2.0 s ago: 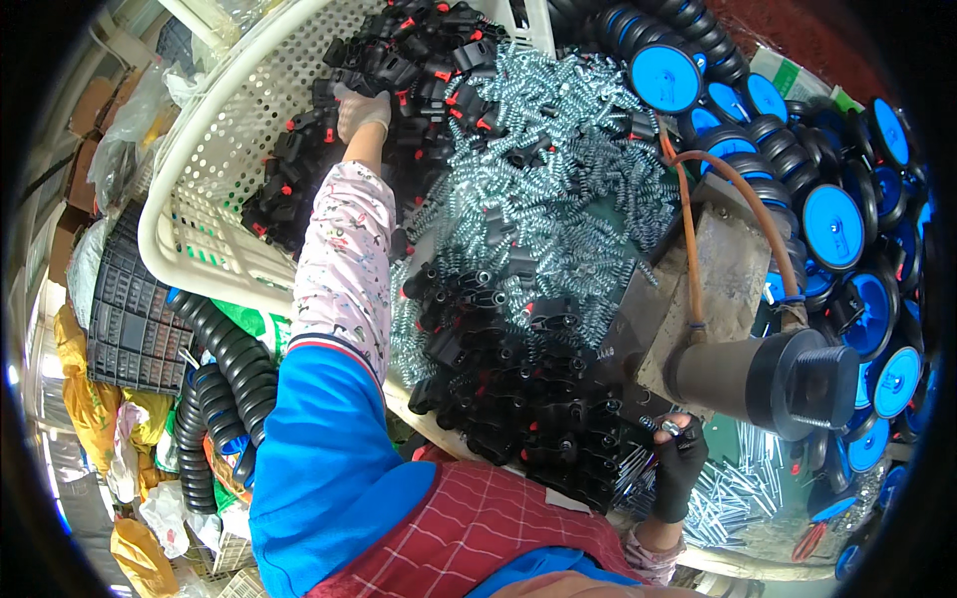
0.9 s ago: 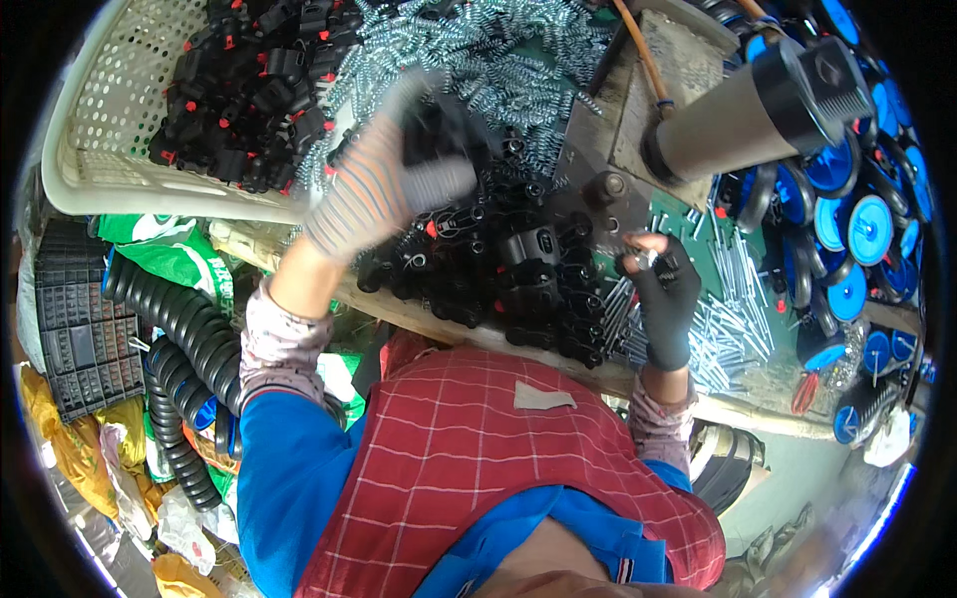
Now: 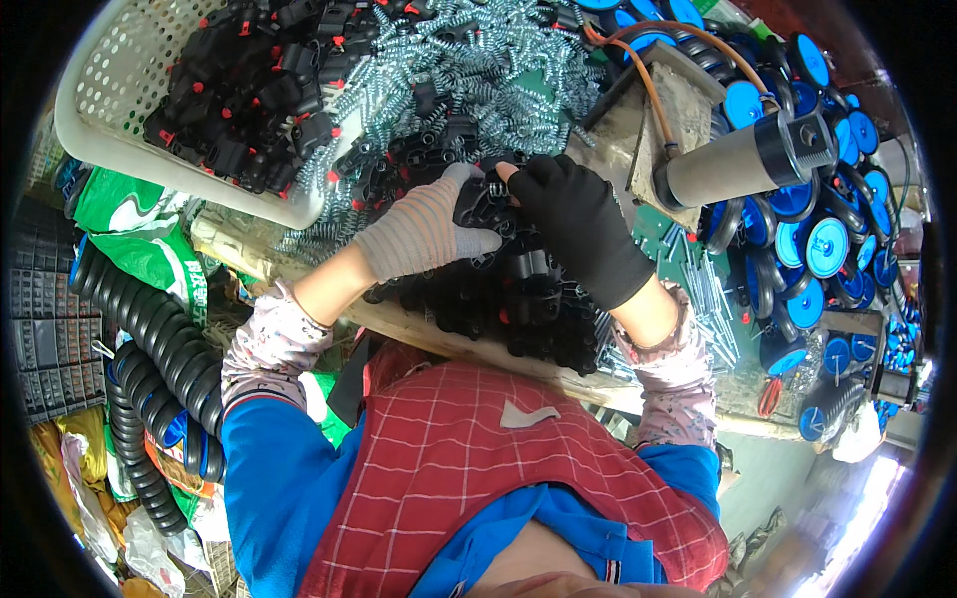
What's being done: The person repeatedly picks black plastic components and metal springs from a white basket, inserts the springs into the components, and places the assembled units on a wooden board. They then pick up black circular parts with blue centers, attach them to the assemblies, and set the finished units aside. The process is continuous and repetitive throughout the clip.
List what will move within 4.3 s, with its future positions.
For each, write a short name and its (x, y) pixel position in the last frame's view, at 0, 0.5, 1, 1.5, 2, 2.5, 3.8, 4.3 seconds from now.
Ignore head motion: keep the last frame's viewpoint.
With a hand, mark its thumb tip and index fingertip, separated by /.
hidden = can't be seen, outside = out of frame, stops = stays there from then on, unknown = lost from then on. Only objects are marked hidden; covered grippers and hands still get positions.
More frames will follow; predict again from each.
left hand: (490, 243)/(470, 178) (493, 239)/(471, 174) (489, 232)/(480, 175) (556, 263)/(571, 239) (647, 307)/(664, 301) (647, 306)/(659, 291) (671, 284)/(679, 272) (669, 331)/(674, 325)
right hand: (520, 200)/(506, 173) (529, 201)/(507, 168) (597, 249)/(590, 172) (641, 314)/(632, 231) (633, 347)/(681, 285) (622, 378)/(659, 311) (693, 394)/(703, 332) (655, 381)/(693, 339)

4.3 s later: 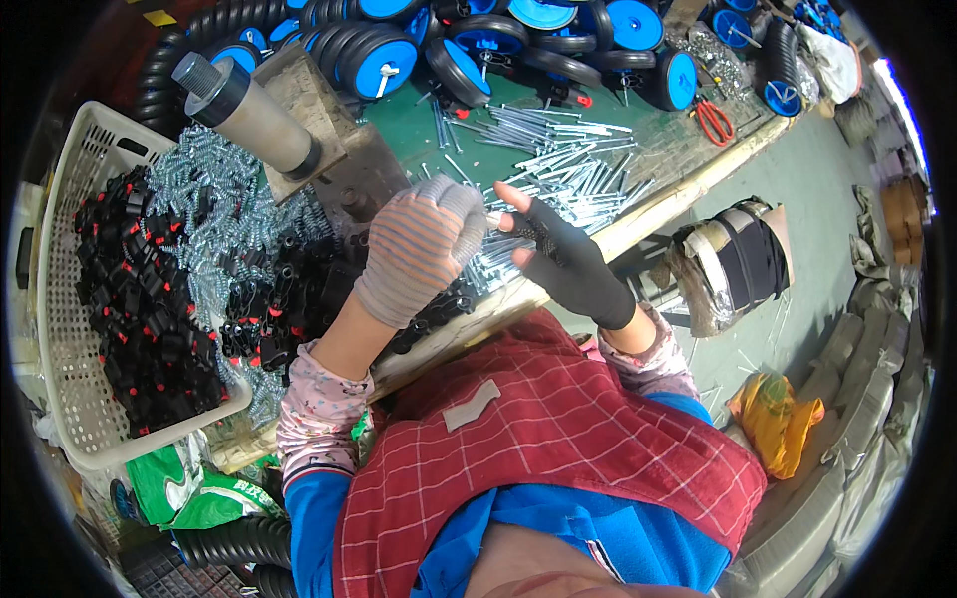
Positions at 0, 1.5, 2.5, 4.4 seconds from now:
red-handled scissors: (712, 118) (712, 118) hidden (544, 87)
tied stack of black and blue wheels: (278, 585) (278, 585) (278, 585) (94, 398)
left hand: (467, 214)/(465, 205) (603, 320)/(611, 308) (463, 355)/(439, 334) unknown
right hand: (515, 258)/(506, 189) (528, 129)/(521, 115) (509, 158)/(499, 145) (501, 55)/(487, 30)

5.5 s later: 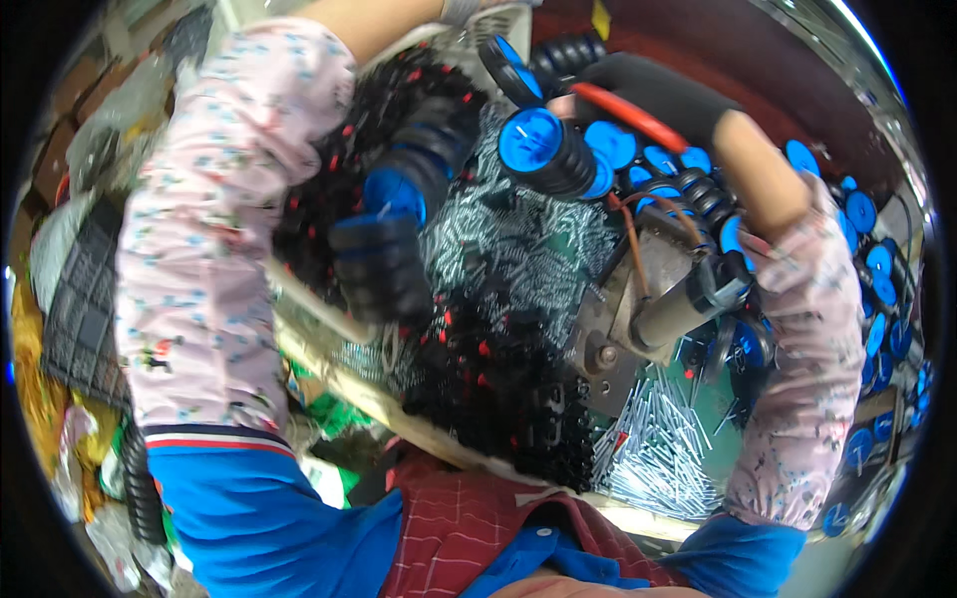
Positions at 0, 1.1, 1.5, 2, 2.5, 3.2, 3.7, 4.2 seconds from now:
red-handled scissors: (621, 112) (790, 332) (760, 359) (738, 365) (726, 374) (765, 170) (592, 78) (620, 78)
tied stack of black and blue wheels: (411, 202) (455, 225) stops
tied stack of black and blue wheels: hidden (227, 399) (236, 432) (243, 439) (146, 467) (489, 35) (500, 91) (482, 83)
left hand: (487, 7)/outside (236, 381)/(220, 372) (244, 430)/(230, 428) (230, 457)/(222, 436) (111, 475)/(94, 459) outside (501, 53)/(529, 52) (494, 49)/(501, 49)
right hand: (563, 109)/(584, 115) (783, 298)/(782, 283) (764, 334)/(759, 312) (740, 341)/(728, 327) (728, 350)/(715, 340) (754, 184)/(772, 138) (599, 92)/(595, 77) (598, 79)/(596, 72)

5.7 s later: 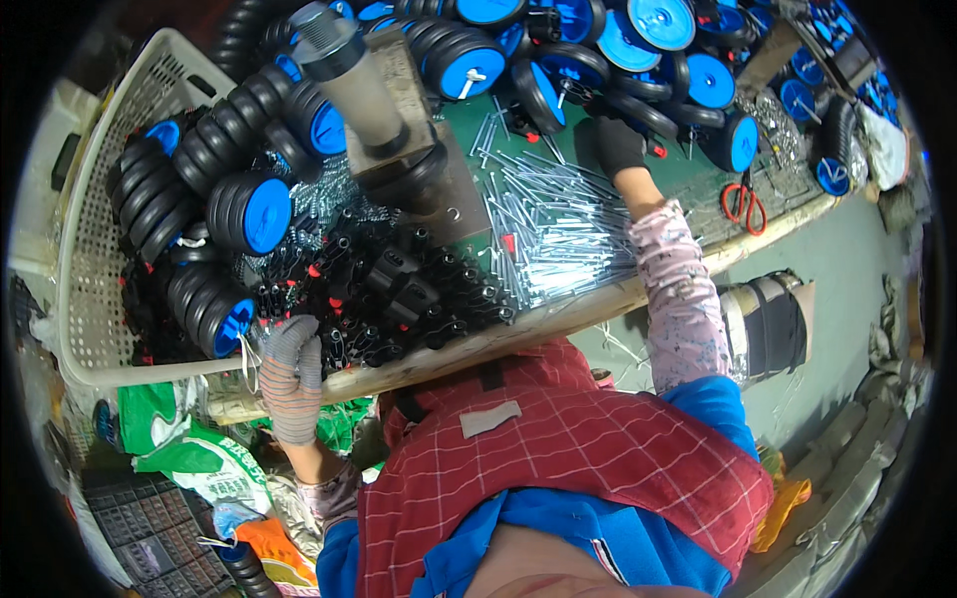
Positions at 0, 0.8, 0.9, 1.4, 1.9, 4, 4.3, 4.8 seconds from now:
blue wheel with attached black housing: (538, 97) (538, 97) (538, 97) (542, 98) (623, 140) (599, 133) stops
white tie string: hidden hidden hidden hidden hidden (163, 249) (343, 364) (359, 336)
white knotted tie string: (247, 359) (247, 359) (247, 359) (247, 359) (247, 359) (247, 359) (247, 359) (257, 339)
left hand: (312, 342)/(311, 328) (344, 354)/(342, 342) (341, 353)/(339, 342) (342, 349)/(341, 338) (354, 342)/(354, 332) (165, 250)/(167, 247) (339, 406)/(328, 386) (262, 336)/(257, 336)
right hand: (597, 131)/(599, 135) (484, 141)/(484, 128) (481, 160)/(483, 147) (562, 82)/(580, 64) (649, 134)/(645, 130) (201, 255)/(159, 241) (187, 262)/(151, 260) (238, 333)/(217, 351)

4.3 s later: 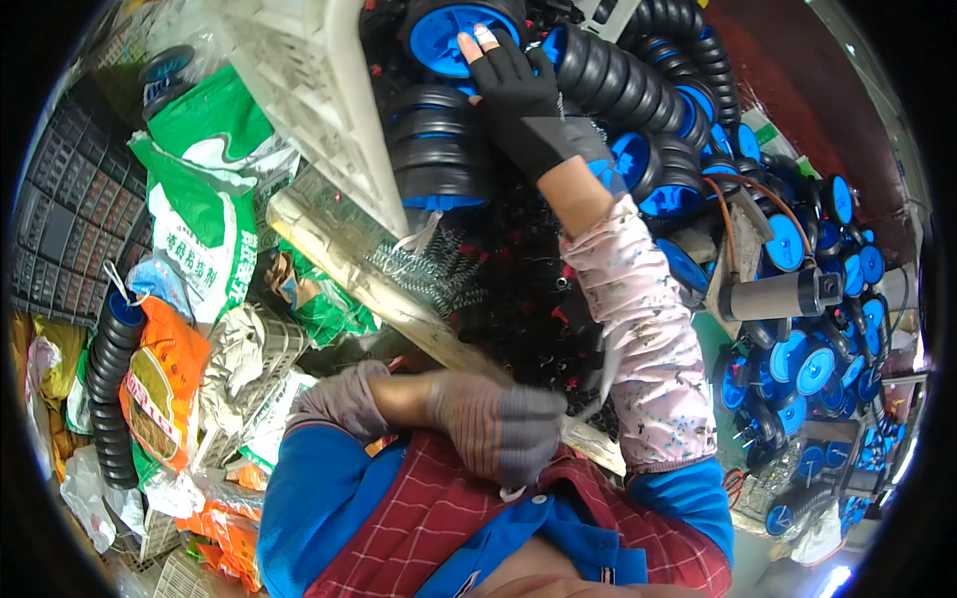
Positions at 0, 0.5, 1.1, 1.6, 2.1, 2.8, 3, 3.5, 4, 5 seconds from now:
white tie string: (591, 404) (510, 331) hidden hidden hidden hidden hidden hidden hidden hidden
black wheel with blue center: (441, 196) (435, 190) (428, 184) (517, 242) (595, 372) (656, 383) (664, 384) (709, 433) (702, 418) (698, 405)
metal axle pin: hidden hidden hidden hidden (687, 354) (694, 404) (681, 388) (682, 429) (683, 417) (681, 406)
small stack of black and blue wheels: (680, 272) (680, 272) (680, 272) (680, 272) (680, 272) (680, 272) (680, 272) (659, 287) outside (578, 60)
left hand: (527, 415)/(551, 399) (434, 228)/(422, 218) (351, 474)/(342, 470) (483, 316)/(501, 306) (572, 388)/(587, 357) (648, 389)/(644, 346) (652, 383)/(652, 350) (645, 298)/(659, 275) (649, 93)/(716, 60) (583, 273)/(595, 245)
right hand: (472, 95)/(462, 47) (436, 209)/(406, 198) (446, 176)/(436, 151) (553, 238)/(566, 200) (689, 357)/(692, 353) (687, 412)/(710, 390) (642, 459)/(693, 394) (701, 452)/(713, 445) (706, 440)/(710, 431) (710, 430)/(708, 415)

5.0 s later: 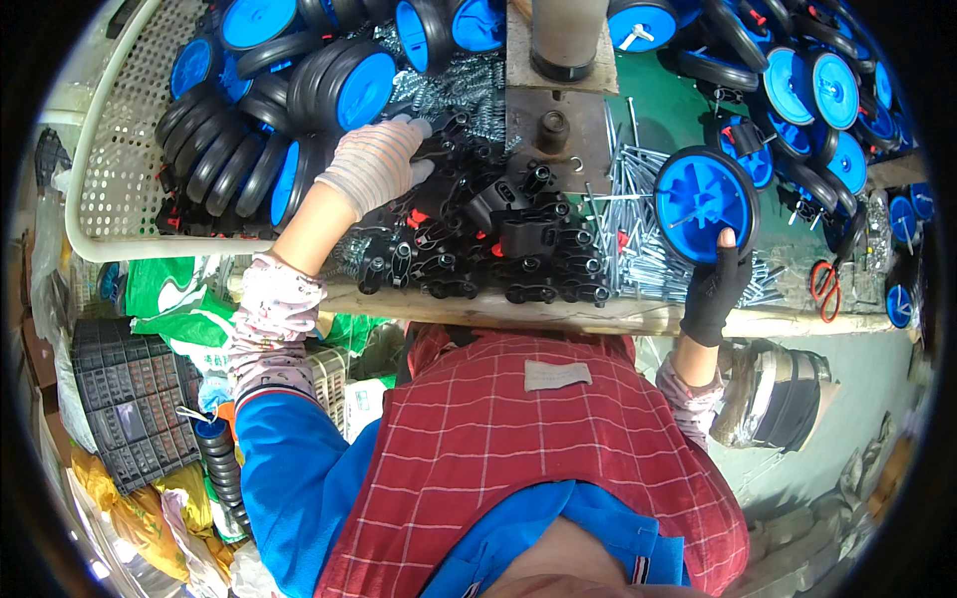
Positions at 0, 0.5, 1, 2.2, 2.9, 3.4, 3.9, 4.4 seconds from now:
black wheel with blue center: (706, 206) (719, 147) (659, 140) hidden hidden hidden hidden hidden
metal axle pin: (683, 218) (719, 156) (631, 121) hidden hidden hidden hidden hidden
black plastic caster housing: (429, 149) (651, 248) (554, 127) hidden hidden hidden hidden hidden
black wheel with blue center: hidden hidden hidden (420, 32) (501, 183) (539, 174) (656, 162) (662, 128)
metal axle pin: hidden hidden hidden hidden (602, 165) (629, 163) (649, 161) (631, 106)
black plastic caster housing: hidden hidden hidden hidden hidden hidden (592, 211) (564, 135)
left hand: (429, 159)/(424, 125) (642, 292)/(633, 231) (571, 138)/(558, 148) (394, 12)/outside (450, 212)/(465, 200) (510, 185)/(510, 125) (586, 250)/(573, 190) (585, 146)/(571, 156)
right hand: (733, 232)/(730, 212) (759, 190)/(740, 154) (661, 161)/(677, 140) (754, 51)/(750, 37) (621, 156)/(626, 107) (571, 265)/(547, 140) (696, 187)/(679, 161) (678, 140)/(672, 137)

